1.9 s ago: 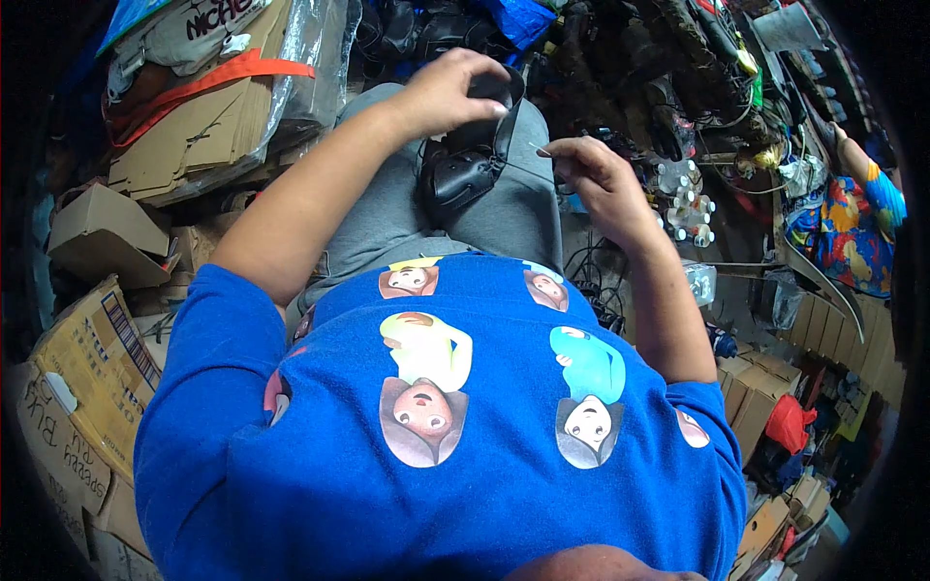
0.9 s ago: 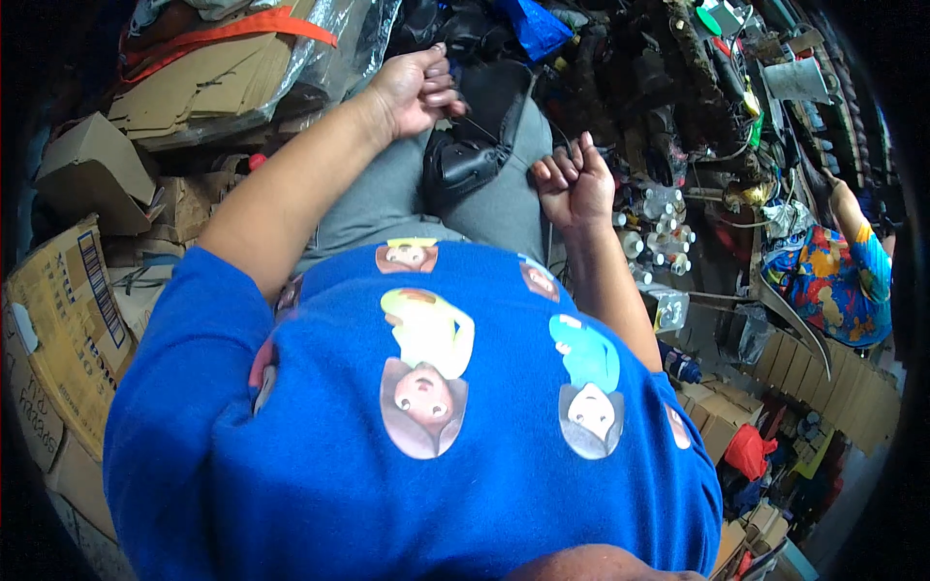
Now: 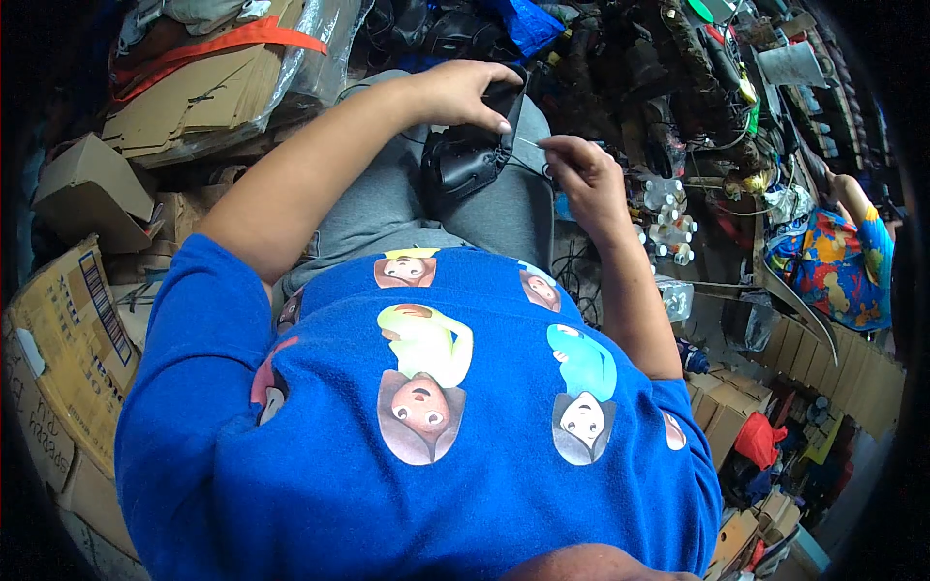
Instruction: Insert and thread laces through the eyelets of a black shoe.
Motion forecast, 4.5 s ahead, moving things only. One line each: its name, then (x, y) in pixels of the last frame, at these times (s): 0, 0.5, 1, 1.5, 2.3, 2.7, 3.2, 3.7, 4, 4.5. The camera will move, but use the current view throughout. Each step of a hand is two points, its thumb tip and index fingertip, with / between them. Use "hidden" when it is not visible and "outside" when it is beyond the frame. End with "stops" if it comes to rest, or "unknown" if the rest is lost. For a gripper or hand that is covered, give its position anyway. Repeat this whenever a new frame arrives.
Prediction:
thin black lace: (526, 166) (522, 164) (518, 152) (513, 156) (507, 152) stops
left hand: (503, 131)/(515, 86) (505, 122)/(514, 106) (492, 132)/(519, 116) (496, 124)/(512, 113) (489, 134)/(514, 113) (351, 1)/outside (321, 62)/(336, 41) (463, 133)/(480, 126) (462, 133)/(482, 129) (467, 133)/(487, 131)
right hand: (549, 157)/(545, 149) (540, 158)/(535, 149) (537, 155)/(525, 142) (534, 168)/(524, 151) (518, 156)/(511, 143) (529, 157)/(516, 141) (530, 176)/(512, 152) (536, 166)/(518, 146) (541, 157)/(516, 141) (541, 160)/(513, 141)

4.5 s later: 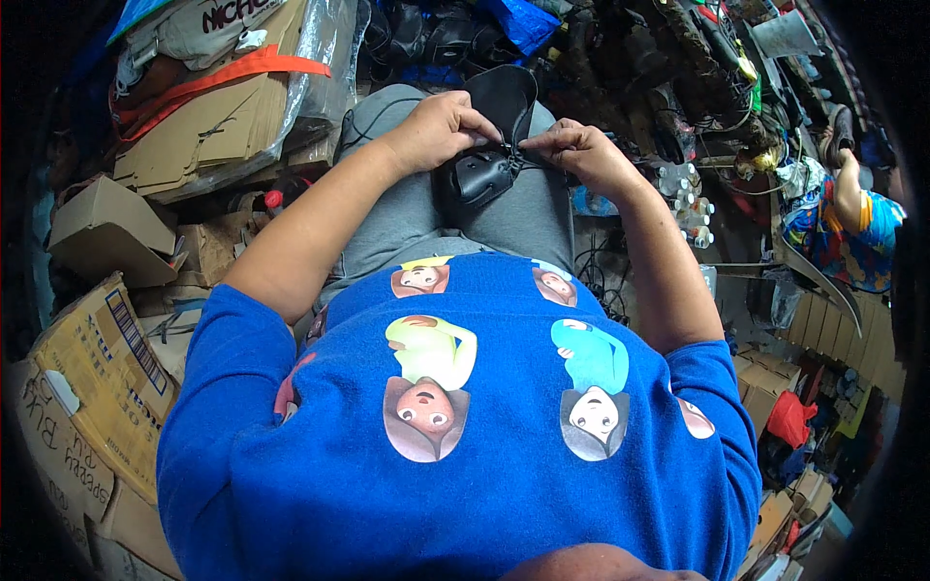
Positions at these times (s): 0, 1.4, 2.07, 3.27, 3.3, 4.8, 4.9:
thin black lace: (513, 151) (527, 164) (504, 149) (517, 154) stops
left hand: (478, 141)/(497, 138) (490, 141)/(491, 135) (462, 144)/(472, 137) (286, 120)/(296, 84) (327, 124)/(342, 85) (498, 144)/(514, 133) (496, 144)/(512, 134)
right hand: (553, 161)/(524, 145) (577, 154)/(576, 157) (542, 153)/(539, 149) (644, 199)/(645, 172) (626, 194)/(626, 166) (538, 168)/(527, 153) (538, 169)/(526, 154)

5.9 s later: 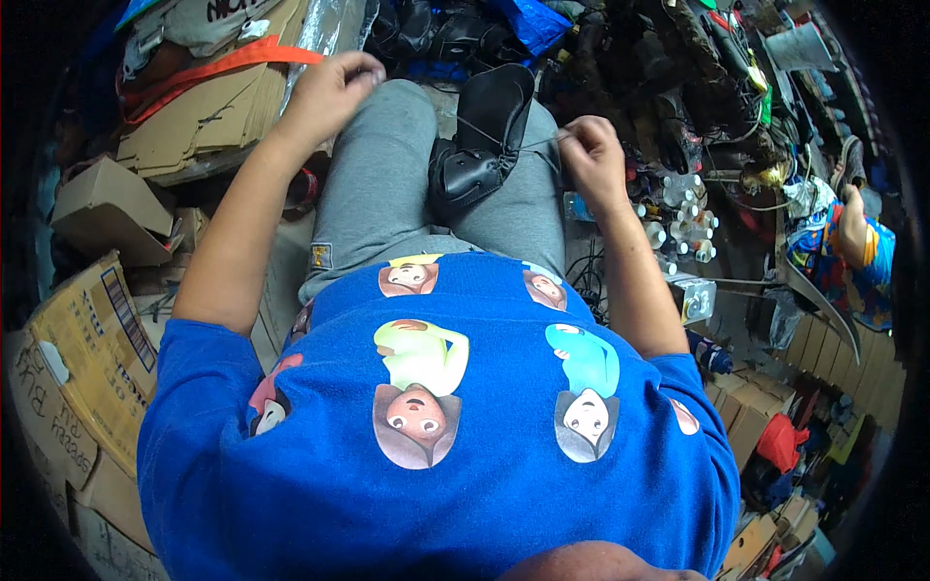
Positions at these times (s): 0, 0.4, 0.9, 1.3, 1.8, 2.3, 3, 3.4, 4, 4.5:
thin black lace: (513, 151) (511, 149) (512, 174) (512, 174) (512, 174) (494, 174) (484, 162) (479, 159) stops
left hand: (382, 93)/(393, 73) (371, 41)/(365, 75) (366, 107)/(349, 62) (458, 194)/(469, 161) (479, 142)/(494, 109) (509, 144)/(514, 112) (492, 134)/(517, 129) (500, 135)/(523, 126) (492, 149)/(525, 129) (490, 142)/(525, 132)
right hand: (561, 140)/(563, 137) (625, 135)/(614, 168) (592, 144)/(597, 95) (537, 135)/(563, 128) (553, 125)/(564, 93) (525, 187)/(535, 189) (538, 175)/(525, 160) (528, 179)/(517, 160) stops

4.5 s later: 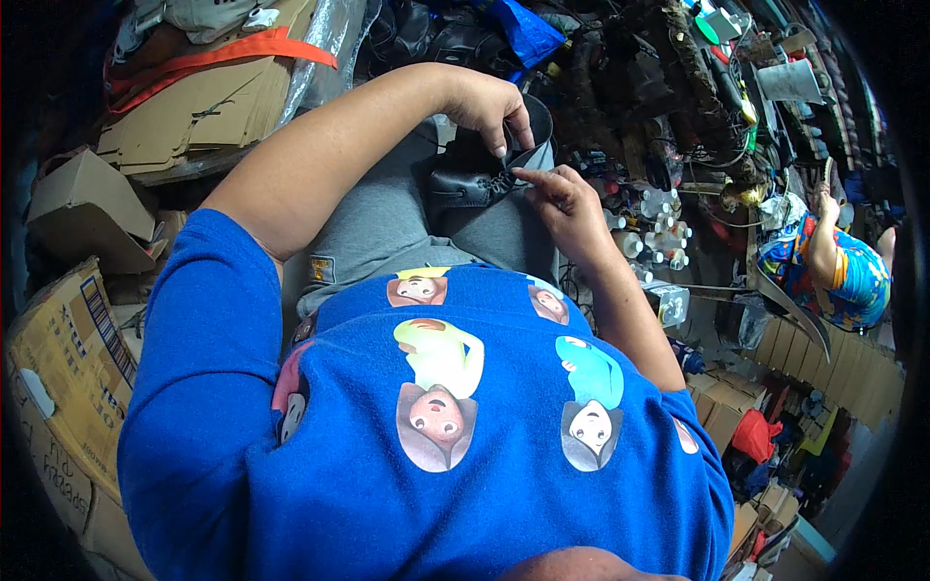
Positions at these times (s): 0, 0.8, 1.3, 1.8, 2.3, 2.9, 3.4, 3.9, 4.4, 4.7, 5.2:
thin black lace: (507, 177) (507, 180) (510, 180) (509, 185) (515, 184) (512, 183) (508, 184) (515, 186) (538, 196) (558, 179) (517, 176)
left hand: (497, 158)/(529, 149) (499, 162)/(533, 144) (419, 135)/(439, 110) (439, 144)/(457, 144) (476, 152)/(489, 149) (472, 154)/(487, 153) (479, 159)/(493, 158) (496, 171)/(498, 162) (490, 156)/(490, 154) (490, 159)/(491, 155) (436, 143)/(442, 138)
right hand: (535, 199)/(519, 178) (540, 192)/(522, 177) (533, 191)/(522, 172) (532, 207)/(516, 177) (540, 191)/(521, 173) (539, 187)/(521, 170) (529, 187)/(517, 171) (512, 175)/(516, 173) (549, 209)/(552, 203) (578, 160)/(585, 155) (547, 180)/(542, 176)

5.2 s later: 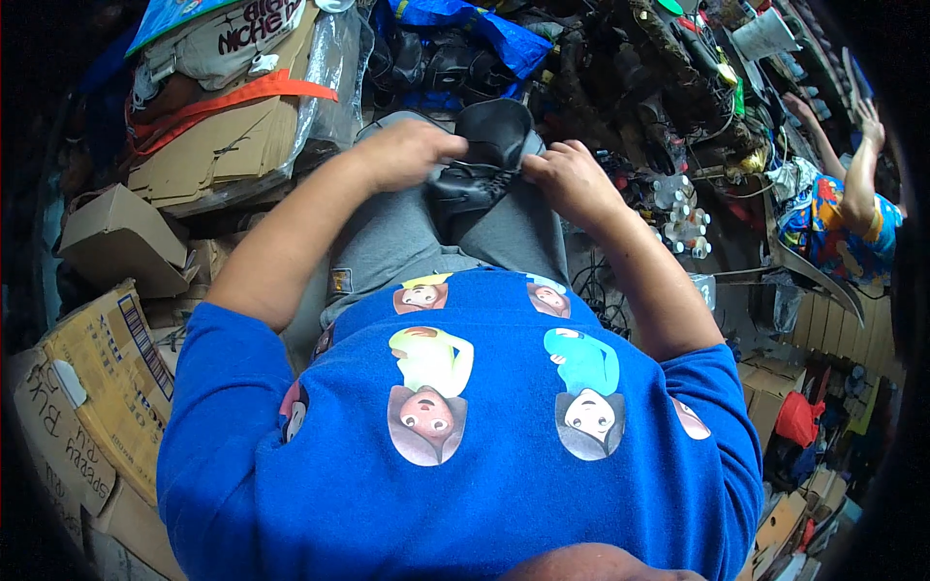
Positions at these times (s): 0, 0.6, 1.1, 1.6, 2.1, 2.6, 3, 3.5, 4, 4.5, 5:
thin black lace: (497, 170) (506, 175) (528, 178) (504, 170) (524, 174) (509, 177) (506, 179) (500, 176) (503, 180) (508, 171) (515, 168)
left hand: (433, 157)/(438, 152) (418, 139)/(428, 155) (161, 106)/(160, 89) (466, 158)/(462, 151) (482, 152)/(503, 111) (493, 169)/(513, 136) (496, 170)/(499, 155) (483, 170)/(510, 170) (480, 167)/(508, 162) (476, 146)/(478, 131) (416, 133)/(408, 146)
right hand: (543, 177)/(538, 174) (565, 149)/(547, 154) (678, 288)/(683, 277) (519, 183)/(527, 185) (556, 173)/(547, 157) (530, 179)/(521, 169) (524, 190)/(516, 179) (527, 199)/(510, 182) (529, 187)/(515, 181) (525, 169)/(523, 167) (598, 136)/(579, 144)

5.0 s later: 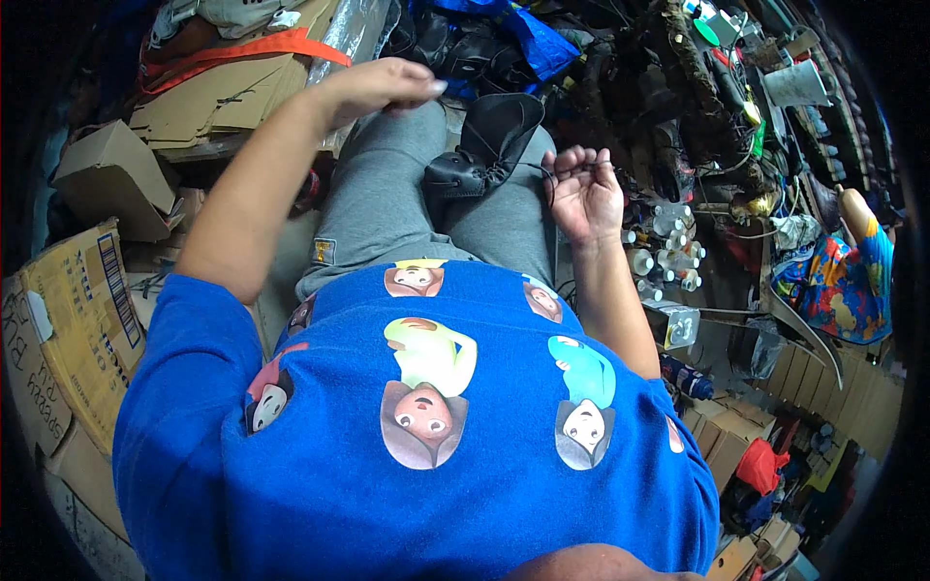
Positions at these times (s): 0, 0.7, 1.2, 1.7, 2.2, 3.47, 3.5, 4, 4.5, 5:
left hand: (428, 111)/(417, 124) (407, 61)/(413, 73) (333, 40)/(359, 54) (345, 81)/(325, 49) (476, 189)/(467, 164) (383, 216)/(406, 181) (382, 213)/(406, 180) (383, 204)/(407, 174) stops
right hand: (612, 150)/(591, 154) (581, 232)/(576, 222) (593, 210)/(596, 193) (561, 277)/(537, 220) (526, 298)/(487, 259) (529, 235)/(543, 251) (530, 233)/(544, 250) (534, 221)/(547, 241) stops

